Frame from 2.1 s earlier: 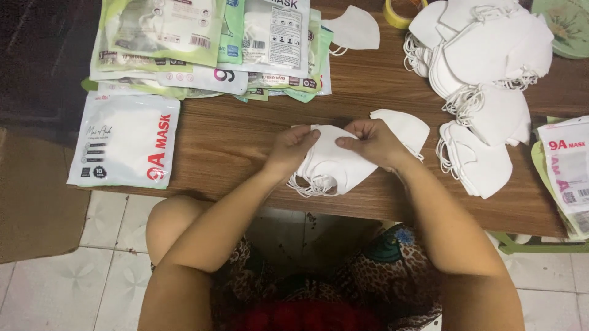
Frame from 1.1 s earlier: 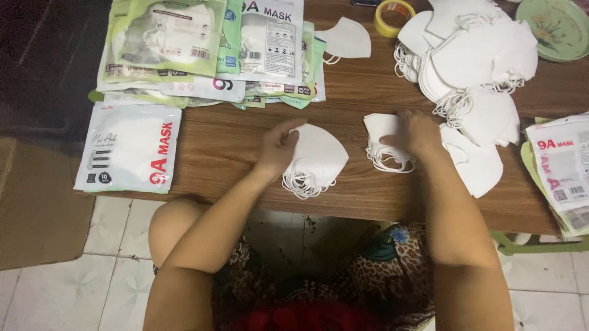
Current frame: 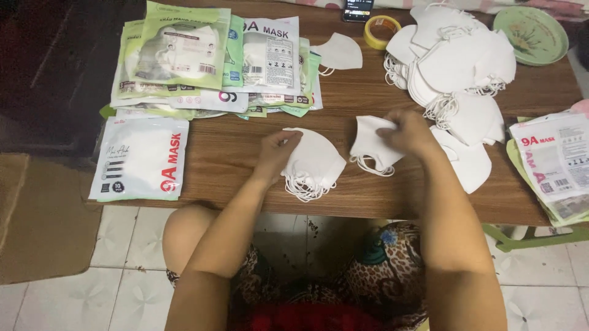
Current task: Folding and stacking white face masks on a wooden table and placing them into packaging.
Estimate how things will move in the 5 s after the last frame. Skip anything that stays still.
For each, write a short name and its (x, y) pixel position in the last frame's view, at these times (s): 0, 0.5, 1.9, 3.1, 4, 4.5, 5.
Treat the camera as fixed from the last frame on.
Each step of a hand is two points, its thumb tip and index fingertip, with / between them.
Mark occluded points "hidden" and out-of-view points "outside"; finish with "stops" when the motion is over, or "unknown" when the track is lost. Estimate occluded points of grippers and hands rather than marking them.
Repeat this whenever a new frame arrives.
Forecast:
white face mask: (375, 142) (323, 157) hidden hidden hidden hidden hidden
white face mask: hidden (378, 130) (381, 125) (332, 147) (323, 149) (336, 149) (335, 154)
left hand: (301, 135)/(302, 134) (312, 134)/(312, 136) (305, 134)/(303, 135) (311, 118)/(319, 123) (305, 127)/(313, 128) (307, 123)/(312, 123) (316, 133)/(322, 128)
right hand: (383, 133)/(383, 126) (321, 146)/(321, 144) (392, 114)/(395, 108) (339, 131)/(341, 125) (326, 135)/(326, 126) (344, 133)/(346, 127) (337, 137)/(339, 127)

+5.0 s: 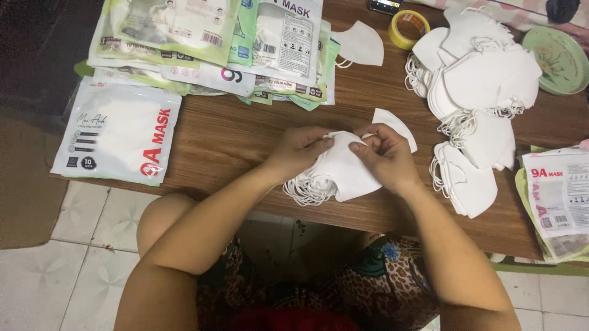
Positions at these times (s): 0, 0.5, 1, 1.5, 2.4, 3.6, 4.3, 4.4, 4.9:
bunch of folded white masks: (329, 163) (332, 156) (334, 159) (336, 161) (321, 130) (323, 151) (334, 160) (329, 143) (300, 109)
white face mask: (348, 166) (342, 154) (340, 159) (339, 161) hidden hidden hidden hidden hidden
white face mask: (395, 130) (395, 130) (395, 130) (395, 130) (383, 138) (355, 160) (343, 161) hidden hidden
left hand: (331, 140)/(337, 135) (320, 128)/(330, 128) (326, 130)/(336, 133) (331, 137)/(337, 138) (303, 112)/(301, 97) (319, 129)/(325, 129) (327, 136)/(329, 142) (323, 126)/(322, 134) (272, 86)/(280, 82)
right hand: (351, 147)/(355, 135) (362, 136)/(365, 130) (351, 138)/(355, 137) (348, 141)/(349, 136) (395, 125)/(397, 118) (354, 142)/(358, 136) (334, 143)/(340, 140) (356, 119)/(355, 121) (304, 175)/(307, 173)

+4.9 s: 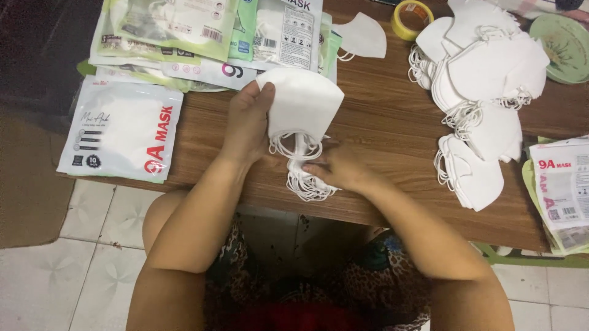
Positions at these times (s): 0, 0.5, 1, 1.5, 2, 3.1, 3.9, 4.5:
bunch of folded white masks: (301, 105) (300, 106) (307, 117) (317, 131) (314, 133) (322, 145) stops
stack of white masks: (315, 173) (340, 159) (376, 142) (383, 142) stops
white face mask: hidden hidden hidden (378, 130) (384, 128) (330, 147) hidden hidden
left hand: (272, 82)/(280, 78) (271, 85)/(280, 80) (282, 95)/(289, 90) (300, 108)/(307, 103) (304, 112)/(308, 111) (320, 125)/(325, 126) (310, 128)/(322, 121) (316, 131)/(322, 125)
right hand: (307, 172)/(310, 170) (340, 156)/(353, 156) (386, 139)/(389, 135) (378, 135)/(391, 112) (391, 112)/(396, 109) (339, 130)/(345, 130) (375, 120)/(377, 114) (381, 131)/(394, 115)

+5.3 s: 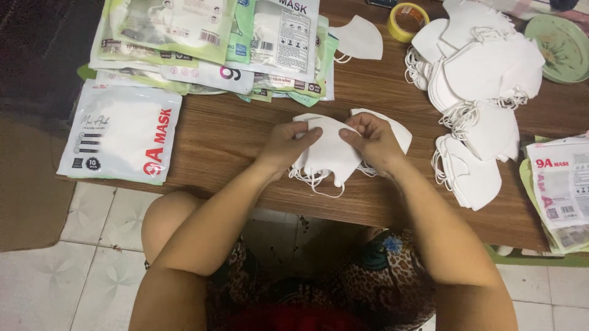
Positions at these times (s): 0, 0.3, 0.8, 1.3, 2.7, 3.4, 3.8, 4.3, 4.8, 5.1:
white face mask: hidden hidden (373, 132) (373, 132) (332, 152) hidden hidden hidden hidden hidden
white face mask: hidden hidden hidden hidden hidden (374, 133) (374, 133) (386, 135) (337, 152) (332, 153)
left hand: (323, 130)/(321, 129) (316, 124)/(315, 127) (316, 124)/(316, 127) (317, 123)/(317, 127) (323, 127)/(326, 133) (313, 123)/(317, 130) (314, 124)/(316, 130) (305, 123)/(308, 128) (319, 124)/(323, 131) (325, 128)/(328, 134)
right hand: (339, 132)/(343, 130) (354, 124)/(357, 119) (369, 138)/(387, 108) (371, 137)/(386, 112) (338, 137)/(339, 134) (371, 139)/(385, 115) (374, 137)/(388, 116) (396, 115)/(401, 110) (343, 135)/(349, 131) (339, 135)/(343, 133)

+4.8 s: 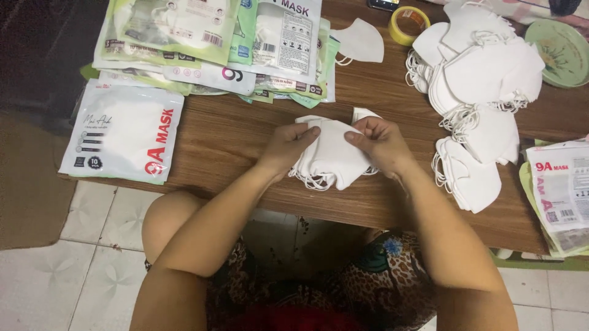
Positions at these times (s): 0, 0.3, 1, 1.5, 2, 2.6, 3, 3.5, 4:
white face mask: hidden hidden hidden (371, 133) (371, 138) (383, 136) (340, 156) (346, 159) (340, 160)
left hand: (320, 126)/(324, 133) (327, 129)/(329, 135) (328, 130)/(330, 137) (316, 127)/(320, 134) (318, 126)/(321, 133) (309, 126)/(311, 132) (316, 131)/(319, 136) (325, 130)/(322, 133) (320, 124)/(326, 134)
right hand: (345, 136)/(351, 133) (340, 137)/(345, 135) (340, 138)/(345, 135) (373, 141)/(385, 121) (375, 144)/(382, 127) (388, 121)/(395, 117) (345, 139)/(348, 135) (347, 138)/(349, 137) (340, 139)/(344, 137)

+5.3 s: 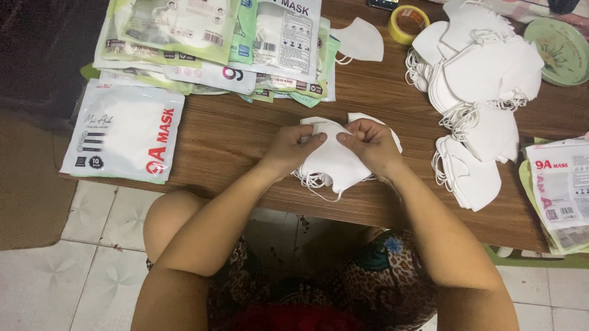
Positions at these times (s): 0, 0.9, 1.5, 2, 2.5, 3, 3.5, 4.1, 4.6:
bunch of folded white masks: (322, 152) (324, 152) (313, 149) (318, 145) (311, 155) (311, 156) (322, 161) (325, 162) (322, 149)
white face mask: hidden (369, 138) (374, 141) (372, 160) (341, 163) (338, 164) (338, 165) (336, 166) (327, 147)
left hand: (328, 134)/(329, 138) (321, 128)/(316, 131) (311, 127)/(299, 122) (312, 124)/(316, 129) (321, 130)/(325, 136) (319, 131)/(326, 137) (320, 131)/(328, 140) (327, 135)/(331, 143) (311, 122)/(315, 119)
right hand: (340, 136)/(343, 134) (365, 147)/(374, 123) (373, 141)/(379, 126) (364, 154)/(367, 137) (328, 154)/(338, 148) (333, 150)/(340, 146) (333, 148)/(340, 148) (335, 148)/(341, 147) (327, 158)/(333, 138)

